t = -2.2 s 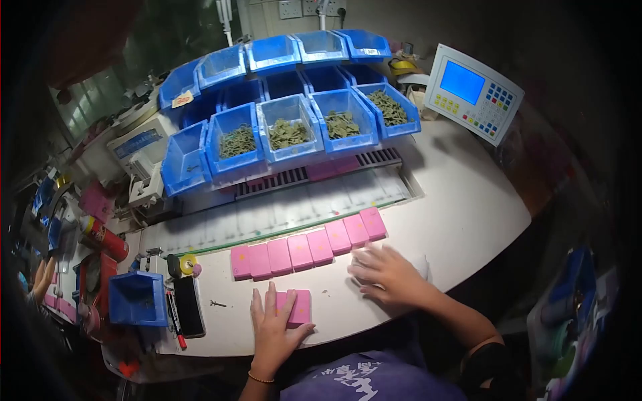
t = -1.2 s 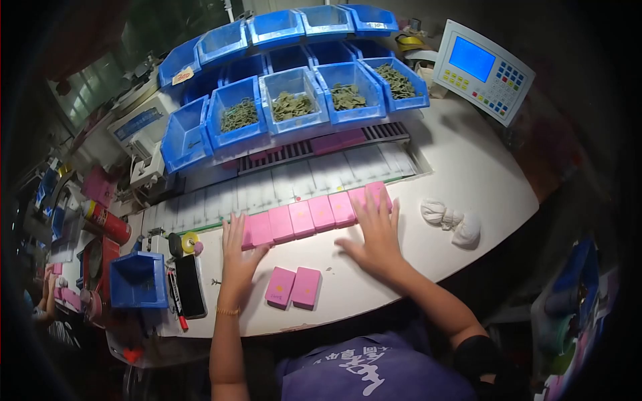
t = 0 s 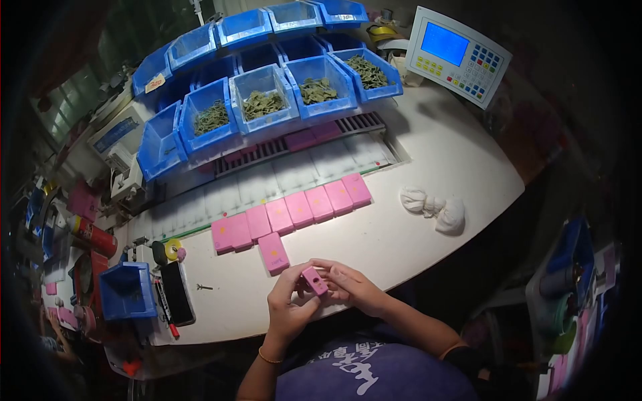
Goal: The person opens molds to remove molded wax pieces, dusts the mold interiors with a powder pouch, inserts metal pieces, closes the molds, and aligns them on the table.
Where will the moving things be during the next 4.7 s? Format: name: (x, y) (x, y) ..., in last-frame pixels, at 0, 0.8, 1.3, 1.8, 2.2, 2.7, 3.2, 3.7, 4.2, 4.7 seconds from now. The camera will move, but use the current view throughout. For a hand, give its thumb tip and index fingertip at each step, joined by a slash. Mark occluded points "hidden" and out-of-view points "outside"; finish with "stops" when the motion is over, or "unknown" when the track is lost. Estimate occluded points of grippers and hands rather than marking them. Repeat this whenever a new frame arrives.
pink rubber mold: (314, 281) (309, 273) (317, 276) (304, 278) (319, 274) (323, 271) (329, 279) (297, 288) (305, 299) (309, 304)
green wax piece: hidden (298, 279) (305, 287) (299, 278) (315, 274) (332, 265) (330, 233) stops
left hand: (324, 296)/(309, 265) (317, 289)/(295, 266) (327, 294)/(302, 270) (300, 285)/(287, 266) (314, 281)/(306, 259) (311, 274)/(306, 257) (331, 284)/(321, 264) (254, 266)/(302, 267) (296, 282)/(319, 285) (288, 264)/(321, 288)
right hand: (325, 276)/(311, 266) (339, 263)/(327, 267) (340, 258)/(338, 258) (329, 284)/(318, 271) (333, 278)/(327, 263) (337, 266)/(334, 258) (336, 273)/(333, 263) (326, 311)/(326, 302) (320, 288)/(315, 273) (335, 277)/(331, 257)

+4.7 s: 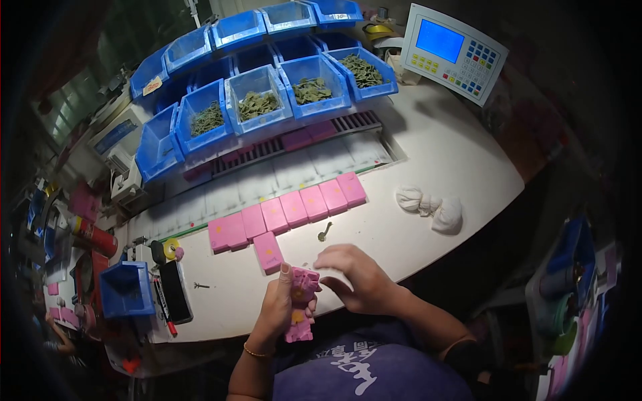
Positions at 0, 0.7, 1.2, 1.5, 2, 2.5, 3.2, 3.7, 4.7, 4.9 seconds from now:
pink rubber mold: (301, 303) (306, 293) (309, 279) (308, 302) (301, 276) (319, 286) (316, 296) (281, 316) (173, 202) (159, 212)
white cloth powder pouch: (429, 209) (429, 209) (346, 263) (320, 262) (359, 269) (396, 231) stops
left hand: (280, 263)/(314, 287) (287, 253)/(314, 273) (284, 238)/(318, 250) (285, 247)/(315, 259) (277, 250)/(303, 257) (316, 286)/(311, 277) (325, 299)/(316, 289) (306, 313)/(302, 304) (181, 208)/(168, 200) (208, 239)/(201, 231)
right hand: (326, 276)/(321, 256) (376, 240)/(369, 212) (360, 268)/(335, 257) (339, 278)/(310, 259) (367, 281)/(344, 254) (326, 289)/(321, 274) (328, 301)/(321, 283) (311, 310)/(303, 299) (345, 263)/(337, 251) (338, 234)/(332, 223)

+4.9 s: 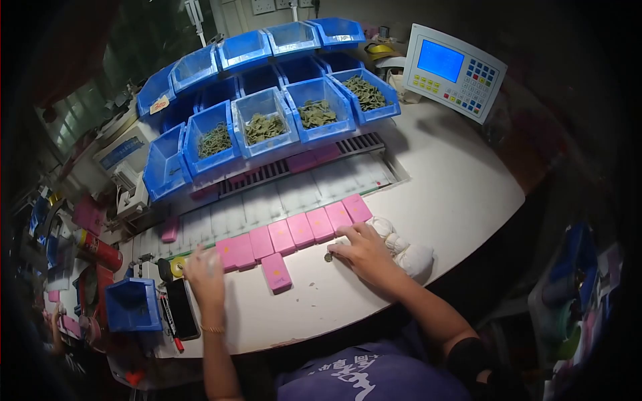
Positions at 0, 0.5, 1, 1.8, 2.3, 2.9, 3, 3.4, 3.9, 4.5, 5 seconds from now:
green wax piece: (330, 255) (325, 282) (332, 292) (339, 293) (352, 277) (349, 281) (350, 281) (351, 281) (360, 260) (378, 177) hidden
white-edged desk drawer: hidden hidden hidden hidden hidden (293, 347) (293, 348) (288, 372) (319, 360) (288, 365) (288, 365)
left hand: (216, 259)/(210, 251) (326, 295)/(335, 298) (321, 301)/(331, 304) (330, 307)/(327, 305) (323, 352)/(322, 348) (322, 355)/(322, 351) (322, 355)/(322, 351) (319, 353)/(318, 347) (315, 348)/(321, 349) outside (266, 368)/(293, 370)
right hand: (344, 255)/(338, 245) (331, 288)/(322, 289) (336, 294)/(328, 294) (335, 304)/(333, 297) (349, 287)/(338, 285) (348, 292)/(336, 293) (349, 293)/(337, 294) (349, 294)/(338, 292) (354, 270)/(347, 267) (376, 165)/(372, 168) (321, 233)/(312, 213)

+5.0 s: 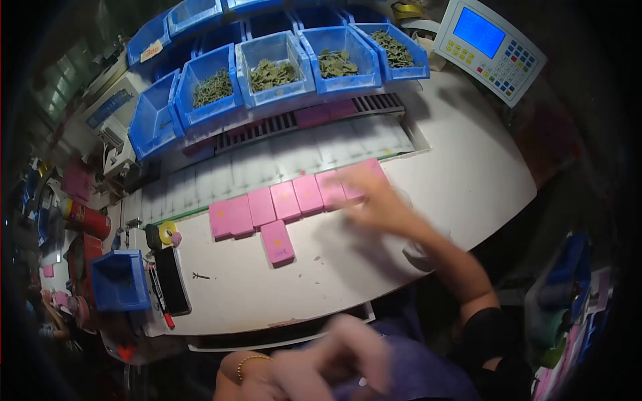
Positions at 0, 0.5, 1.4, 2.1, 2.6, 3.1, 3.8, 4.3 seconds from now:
pink rubber mold: (278, 243) (296, 265) (327, 274) (306, 284) (327, 290) (323, 297) (301, 299) (322, 321)
white cloth powder pouch: (416, 249) (416, 249) (416, 249) (416, 249) (416, 249) (416, 249) (392, 221) (324, 265)
green wax piece: hidden hidden (336, 259) (330, 273) (326, 283) (331, 238) stops
left hand: outside (259, 296)/(269, 282) (333, 293)/(308, 275) (306, 287)/(293, 292) (317, 288)/(307, 296) (294, 284)/(295, 276) (268, 253)/(313, 250) (282, 258)/(319, 257)
right hand: (336, 203)/(327, 178) (298, 289)/(287, 243) (355, 246)/(337, 249) (323, 297)/(320, 287) (336, 289)/(337, 280) (328, 295)/(328, 275) (399, 251)/(386, 227) (341, 295)/(314, 275)

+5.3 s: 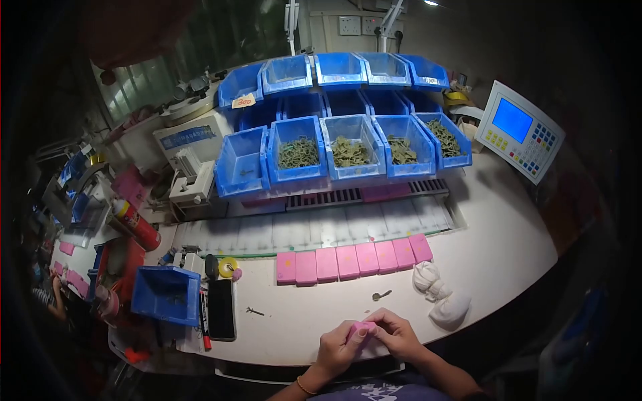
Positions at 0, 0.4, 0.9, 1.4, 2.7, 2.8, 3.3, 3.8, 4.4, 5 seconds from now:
pink rubber mold: (362, 330) (307, 320) (263, 227) (232, 240) (232, 240) (232, 240) (232, 240) hidden hidden hidden
green wax piece: (380, 296) (379, 296) (399, 298) (376, 305) (407, 300) (408, 300) (404, 305) (431, 253) hidden hidden
white-edged desk drawer: (311, 381) (311, 381) (311, 381) (311, 381) (311, 381) (313, 383) (328, 385) (389, 381) stops
left hand: (364, 330)/(361, 325) (313, 326)/(304, 306) (264, 226)/(251, 218) (377, 313)/(384, 316) (377, 341)/(377, 338) (366, 360)/(366, 356) (351, 371)/(352, 366) (334, 344)/(339, 335) (334, 343)/(340, 333) (346, 339)/(346, 324)
right hand: (368, 331)/(363, 321) (387, 301)/(385, 291) (403, 308)/(404, 297) (386, 313)/(389, 289) (405, 313)/(396, 309) (408, 309)/(395, 307) (404, 316)/(394, 313) (435, 258)/(431, 253) (452, 135)/(460, 127) (433, 263)/(420, 235)

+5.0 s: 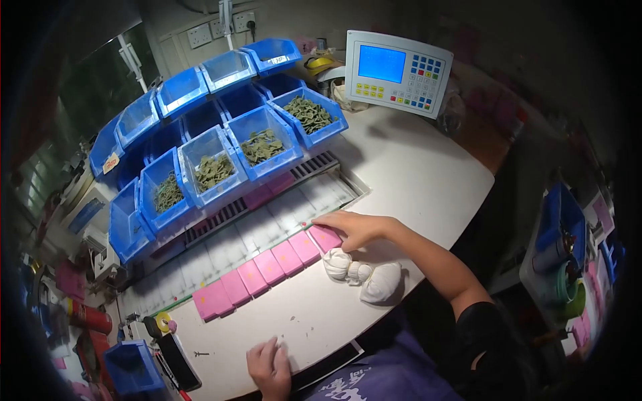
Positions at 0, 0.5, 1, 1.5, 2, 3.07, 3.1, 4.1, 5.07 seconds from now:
pink rubber mold: (325, 238) (330, 240) (315, 367) (303, 345) (307, 347) (307, 338) (306, 338) (309, 332) (302, 349)
white cloth powder pouch: (363, 274) (360, 277) (382, 224) stops
green wax piece: hidden hidden hidden hidden hidden (293, 343) (291, 343) (313, 334) (311, 308)
left hand: (283, 352)/(275, 338) (327, 375)/(333, 364) (304, 345)/(312, 333) (314, 344)/(290, 330) (315, 353)/(295, 327) (310, 348)/(294, 331) (306, 347)/(290, 330) (306, 340)/(295, 320) (297, 347)/(289, 326)
right hand: (339, 246)/(314, 223) (329, 252)/(328, 215) (326, 369)/(290, 340) (308, 357)/(299, 328) (307, 363)/(293, 334) (315, 323)/(304, 306) (318, 322)/(307, 307) (320, 339)/(321, 326) (313, 349)/(311, 334)

